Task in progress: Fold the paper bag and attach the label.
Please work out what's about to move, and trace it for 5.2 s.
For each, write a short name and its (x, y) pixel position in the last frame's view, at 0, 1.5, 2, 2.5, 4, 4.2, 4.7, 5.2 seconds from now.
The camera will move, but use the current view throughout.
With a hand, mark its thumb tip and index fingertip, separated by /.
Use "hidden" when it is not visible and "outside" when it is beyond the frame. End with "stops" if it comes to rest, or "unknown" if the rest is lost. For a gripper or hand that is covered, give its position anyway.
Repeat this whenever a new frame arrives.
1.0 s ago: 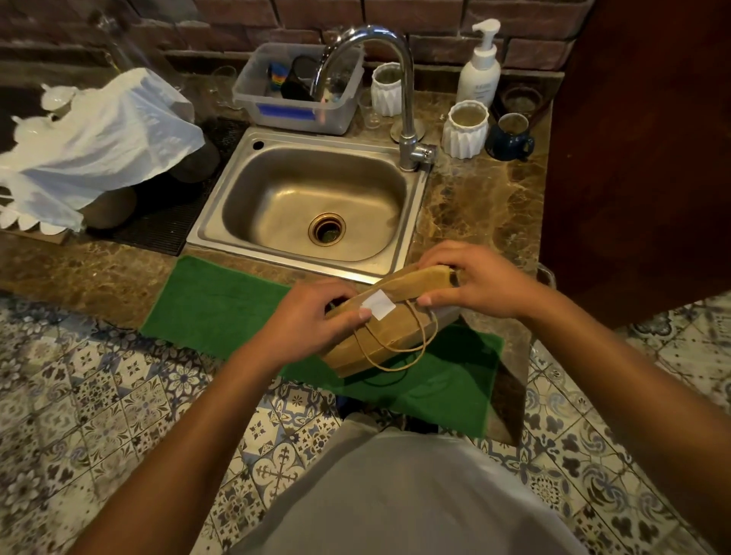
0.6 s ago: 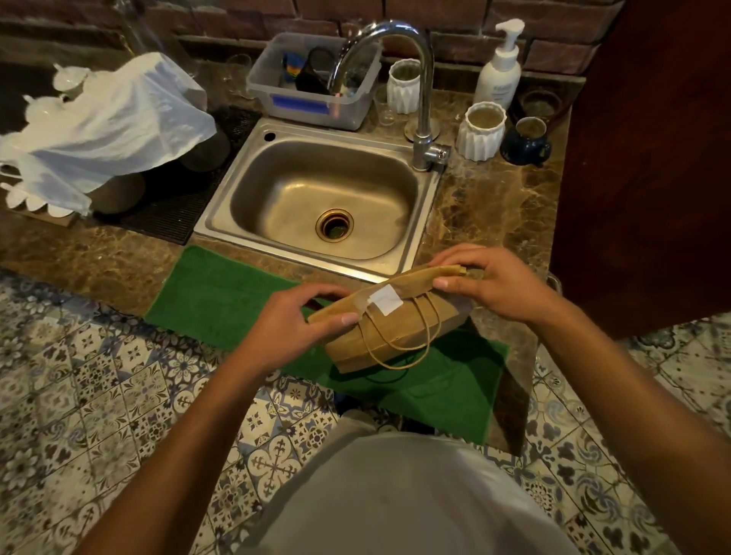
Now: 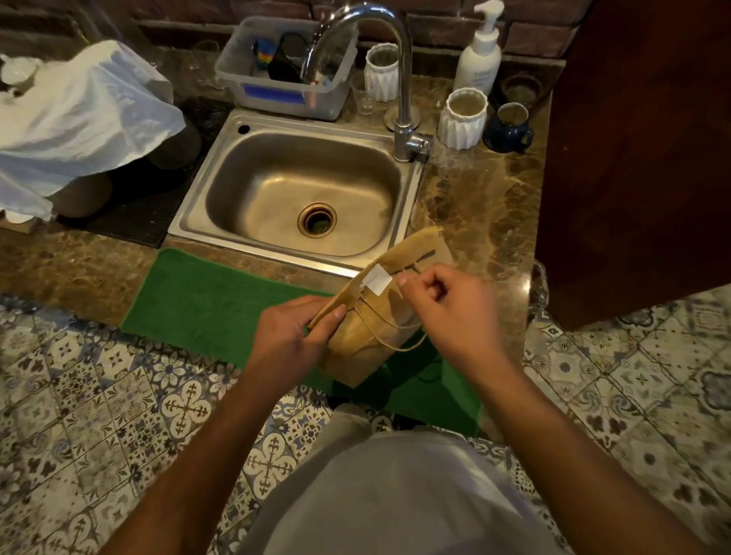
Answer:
brown paper bag with white label: (378, 314) (405, 342) (335, 345) (306, 335) hidden hidden hidden hidden
left hand: (339, 308)/(347, 301) (365, 299)/(367, 310) (318, 292)/(326, 301) (279, 262)/(288, 270) unknown
right hand: (404, 274)/(415, 300) (462, 329)/(489, 278) (364, 323)/(384, 311) (401, 319)/(400, 307) unknown

